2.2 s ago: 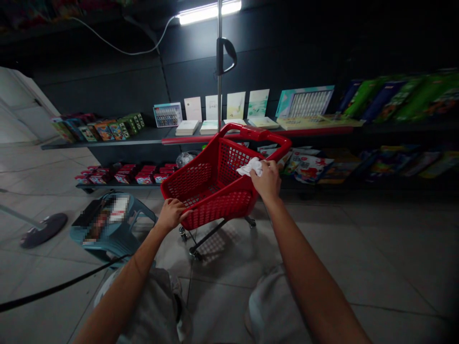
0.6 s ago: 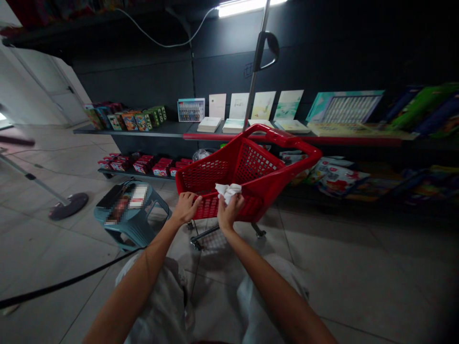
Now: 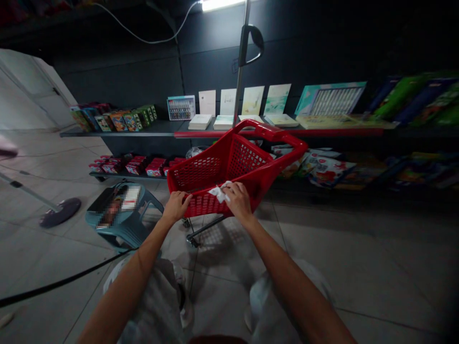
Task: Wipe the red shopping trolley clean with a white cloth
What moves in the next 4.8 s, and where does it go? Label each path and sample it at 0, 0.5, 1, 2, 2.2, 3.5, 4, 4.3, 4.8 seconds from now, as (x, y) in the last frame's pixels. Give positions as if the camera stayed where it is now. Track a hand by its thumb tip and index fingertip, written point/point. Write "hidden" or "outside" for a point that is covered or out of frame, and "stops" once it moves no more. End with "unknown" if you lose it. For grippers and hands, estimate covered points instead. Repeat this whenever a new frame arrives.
white cloth: (220, 192) (212, 202) (203, 212) (225, 197) (228, 194) (228, 211) (239, 207) (246, 204) (242, 204)
left hand: (191, 196)/(189, 198) (197, 199)/(195, 200) (197, 200)/(196, 201) (184, 191)/(177, 187) (179, 187)/(174, 186) (194, 203)/(194, 205) (200, 207)/(198, 210) (200, 207)/(198, 210) (196, 205)/(194, 208)

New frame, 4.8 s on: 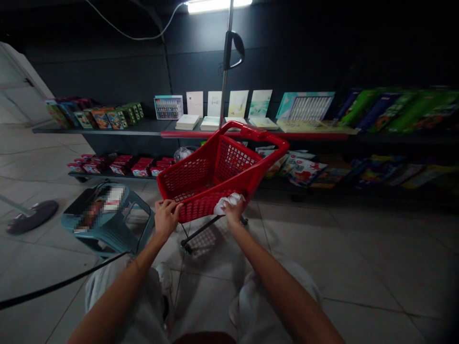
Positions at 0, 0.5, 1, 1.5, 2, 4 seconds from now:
red shopping trolley: (214, 179) (214, 178) (215, 177) (216, 177) (215, 177) (202, 179)
white cloth: (227, 203) (218, 177) (224, 179) (232, 172) (221, 176) (226, 181)
left hand: (181, 205)/(180, 208) (180, 205)/(178, 207) (175, 204)/(173, 206) (170, 196)/(170, 195) (164, 189)/(165, 184) (191, 175)/(171, 171)
right hand: (225, 201)/(234, 195) (221, 193)/(216, 180) (229, 187)/(221, 176) (238, 182)/(234, 171) (226, 188)/(221, 177) (223, 185)/(228, 176)

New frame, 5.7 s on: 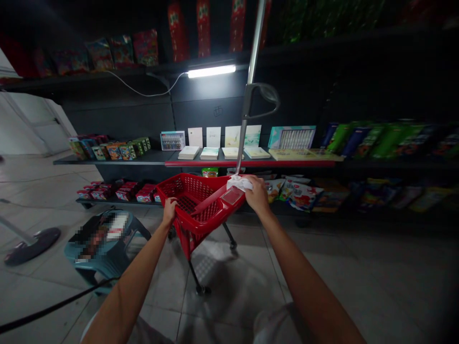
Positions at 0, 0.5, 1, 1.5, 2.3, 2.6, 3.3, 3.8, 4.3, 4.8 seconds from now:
red shopping trolley: (203, 205) (204, 203) (206, 203) (207, 203) (202, 207) (199, 207) (196, 209) (192, 212) stops
white cloth: (239, 183) (241, 182) (218, 196) (238, 189) (246, 185) (243, 186) (233, 193) (231, 202) (232, 157) (220, 187)
left hand: (177, 202)/(180, 200) (195, 210)/(200, 217) (195, 210)/(196, 221) (200, 212)/(196, 224) (192, 212)/(186, 222) (188, 213)/(180, 220) (214, 213)/(208, 199) (188, 211)/(188, 200) (175, 206)/(180, 199) (165, 203)/(173, 197)
right hand: (247, 188)/(240, 180) (243, 190)/(239, 188) (220, 206)/(217, 205) (242, 193)/(240, 193) (253, 188)/(249, 186) (246, 184)/(245, 185) (236, 192)/(236, 194) (237, 202)/(236, 202) (240, 156)/(246, 148) (226, 190)/(228, 182)

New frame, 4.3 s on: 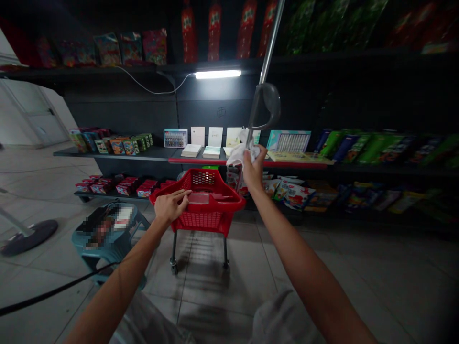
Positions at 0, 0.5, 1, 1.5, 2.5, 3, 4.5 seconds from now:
white cloth: (241, 154) (228, 181) (206, 196) (198, 198) (219, 202) (220, 202) (250, 203)
left hand: (186, 197)/(190, 191) (177, 194)/(183, 189) (158, 187)/(164, 183) (183, 200)/(184, 209) (163, 197)/(163, 205) (200, 231)/(205, 226) (196, 198)/(188, 200)
right hand: (248, 153)/(253, 147) (233, 184)/(234, 177) (212, 200)/(212, 191) (202, 201)/(201, 194) (226, 205)/(220, 198) (227, 206)/(223, 199) (255, 206)/(253, 201)

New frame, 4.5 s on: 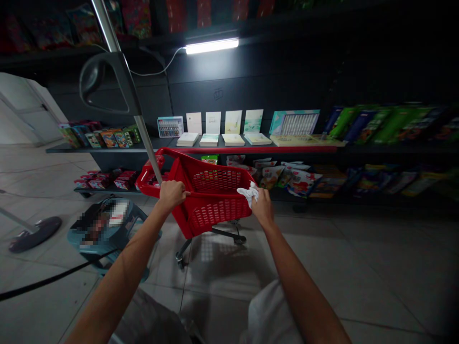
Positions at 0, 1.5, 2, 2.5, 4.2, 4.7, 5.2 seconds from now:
red shopping trolley: (203, 194) (213, 189) stops
white cloth: (249, 193) hidden (221, 201) (214, 209) (205, 216) (208, 216) (210, 216)
left hand: (188, 191)/(181, 194) (214, 187)/(205, 188) (218, 187)/(204, 190) (217, 185)/(204, 187) (213, 186)/(201, 186) (211, 188)/(200, 188) (209, 188)/(199, 187)

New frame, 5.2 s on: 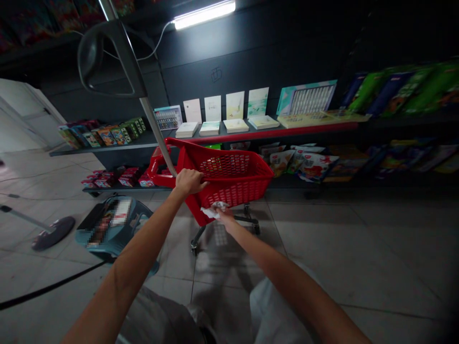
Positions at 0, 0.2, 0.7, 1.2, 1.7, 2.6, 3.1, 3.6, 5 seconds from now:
red shopping trolley: (216, 182) (215, 182) (211, 182) (206, 183) (206, 184) (203, 187) (200, 189) (200, 188) (203, 195)
white cloth: (214, 210) (234, 201) (243, 177) (238, 180) (253, 185) (228, 190) (239, 200) (238, 200) (248, 192)
left hand: (209, 182)/(199, 181) (209, 182)/(198, 182) (208, 184)/(197, 183) (199, 177)/(188, 183) (191, 180)/(182, 184) (200, 186)/(199, 191) (192, 190)/(191, 194) (188, 189)/(187, 184) (183, 194)/(165, 178)
right hand: (217, 207)/(219, 206) (239, 196)/(241, 195) (244, 185)/(245, 178) (245, 190)/(238, 180) (255, 189)/(253, 182) (232, 198)/(229, 191) (244, 204)/(239, 198) (241, 206)/(239, 200) (251, 198)/(248, 190)

